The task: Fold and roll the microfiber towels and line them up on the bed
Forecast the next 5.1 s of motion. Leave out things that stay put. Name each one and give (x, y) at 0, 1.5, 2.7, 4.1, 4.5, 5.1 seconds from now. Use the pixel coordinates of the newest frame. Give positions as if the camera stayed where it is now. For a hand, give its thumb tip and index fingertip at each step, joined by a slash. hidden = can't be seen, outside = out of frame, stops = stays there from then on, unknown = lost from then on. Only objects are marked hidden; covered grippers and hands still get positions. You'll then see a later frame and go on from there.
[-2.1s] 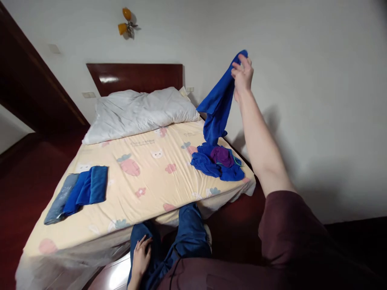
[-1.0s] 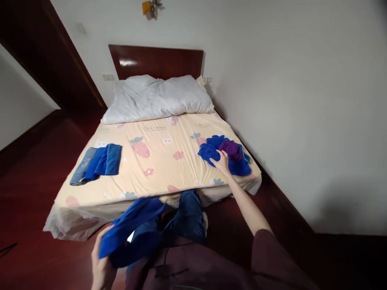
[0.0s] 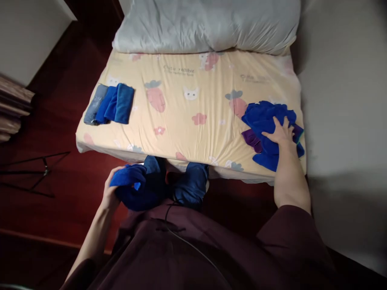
blue microfiber towel: (134, 184) (144, 180) (146, 170) (170, 147) (164, 153) (172, 125)
heap of blue and purple towels: (272, 134) (256, 140) (260, 134) stops
left hand: (123, 180)/(126, 169) (123, 192)/(129, 186) (122, 181)/(133, 172) (80, 142)/(84, 137) (67, 132)/(70, 132) (62, 116)/(68, 113)
right hand: (261, 123)/(270, 121) (212, 139)/(213, 130) (147, 182)/(146, 175) (230, 157)/(247, 161) unknown

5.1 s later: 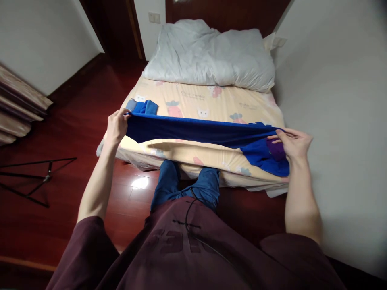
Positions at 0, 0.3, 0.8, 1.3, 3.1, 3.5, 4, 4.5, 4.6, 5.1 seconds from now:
blue microfiber towel: (198, 131) (200, 138) (200, 140) (197, 159) (195, 145) (197, 146) (193, 144) (194, 145) (194, 146) (195, 142)
left hand: (129, 114)/(130, 113) (135, 125)/(136, 125) (130, 122)/(130, 123) unknown
right hand: (273, 129)/(277, 131) (276, 131)/(279, 133) (278, 134)/(280, 135) (280, 162)/(281, 161) (240, 162)/(240, 160) (245, 152)/(243, 148) (244, 142)/(244, 143) (232, 135)/(234, 135) (233, 135)/(235, 135) (219, 134)/(221, 129)

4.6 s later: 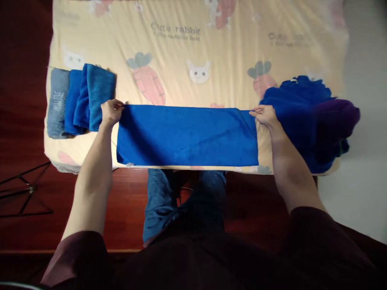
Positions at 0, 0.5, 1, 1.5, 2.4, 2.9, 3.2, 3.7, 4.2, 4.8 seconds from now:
left hand: (124, 106)/(123, 105) (146, 115)/(138, 106) (140, 112)/(127, 103) (190, 138)/(189, 125) (138, 151)/(130, 138) (140, 180)/(127, 169) (167, 198)/(165, 186) (190, 176)/(193, 174) (190, 167)/(192, 163) (189, 164)/(191, 159)
right hand: (249, 112)/(250, 110) (227, 116)/(230, 106) (246, 113)/(252, 106) (181, 137)/(182, 123) (239, 147)/(247, 135) (235, 174)/(242, 164) (217, 187)/(214, 179) (216, 185)/(215, 175) (216, 183)/(214, 176) (194, 109)/(189, 102)

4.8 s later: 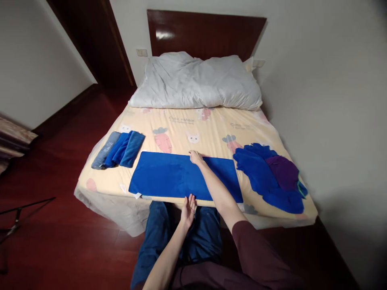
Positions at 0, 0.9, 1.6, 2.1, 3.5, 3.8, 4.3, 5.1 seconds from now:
blue microfiber towel: (186, 176) (188, 175) (188, 175) (187, 170) (184, 164) (182, 162) (187, 170) (188, 158)
left hand: (187, 197)/(188, 193) (187, 197)/(190, 194) (187, 197)/(189, 195) (180, 194)/(181, 194) (141, 135)/(132, 146) (144, 133)/(135, 142) (147, 148)/(145, 149) (161, 130)/(156, 134)
right hand: (191, 155)/(189, 152) (189, 152)/(188, 151) (186, 153)/(186, 152) (189, 143)/(190, 144) (233, 148)/(236, 145) (233, 157)/(234, 151) (246, 181)/(250, 172) (224, 141)/(231, 140)

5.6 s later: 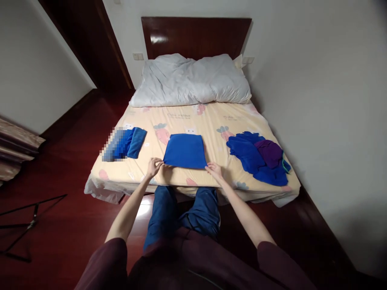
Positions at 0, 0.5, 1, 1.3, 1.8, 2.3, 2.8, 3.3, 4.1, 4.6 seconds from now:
blue microfiber towel: (185, 151) (185, 158) (185, 162) (185, 163) (185, 164) (185, 166) (185, 165) (185, 165) (185, 160) (185, 158)
left hand: (164, 162)/(163, 163) (163, 172)/(163, 174) (164, 176)/(163, 179) (162, 179)/(161, 180) (166, 176)/(164, 178) (171, 146)/(171, 147) (171, 142)/(171, 142) (172, 142)/(171, 143) (179, 147)/(175, 142) (181, 168)/(179, 160)
right hand: (203, 165)/(209, 164) (202, 175)/(209, 176) (204, 180)/(209, 180) (206, 184)/(213, 184) (204, 178)/(207, 177) (200, 147)/(202, 149) (202, 145)/(201, 146) (199, 145)/(201, 144) (193, 146)/(196, 141) (189, 167)/(191, 159)

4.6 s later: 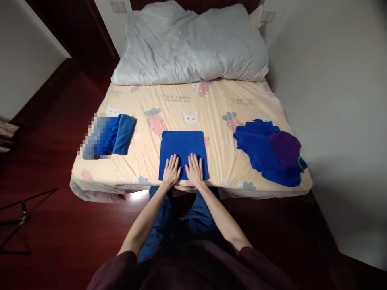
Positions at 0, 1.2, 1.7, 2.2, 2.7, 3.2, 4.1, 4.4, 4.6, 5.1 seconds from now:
blue microfiber towel: (183, 155) (183, 159) (183, 159) stops
right hand: (189, 166)/(190, 156) (205, 177)/(208, 179) (207, 182)/(206, 180) (203, 188)/(203, 185) (204, 179)/(205, 178) (203, 177)/(208, 181) (205, 171)/(207, 177) (205, 171)/(208, 178) (205, 171)/(207, 178) (212, 172)/(213, 169)

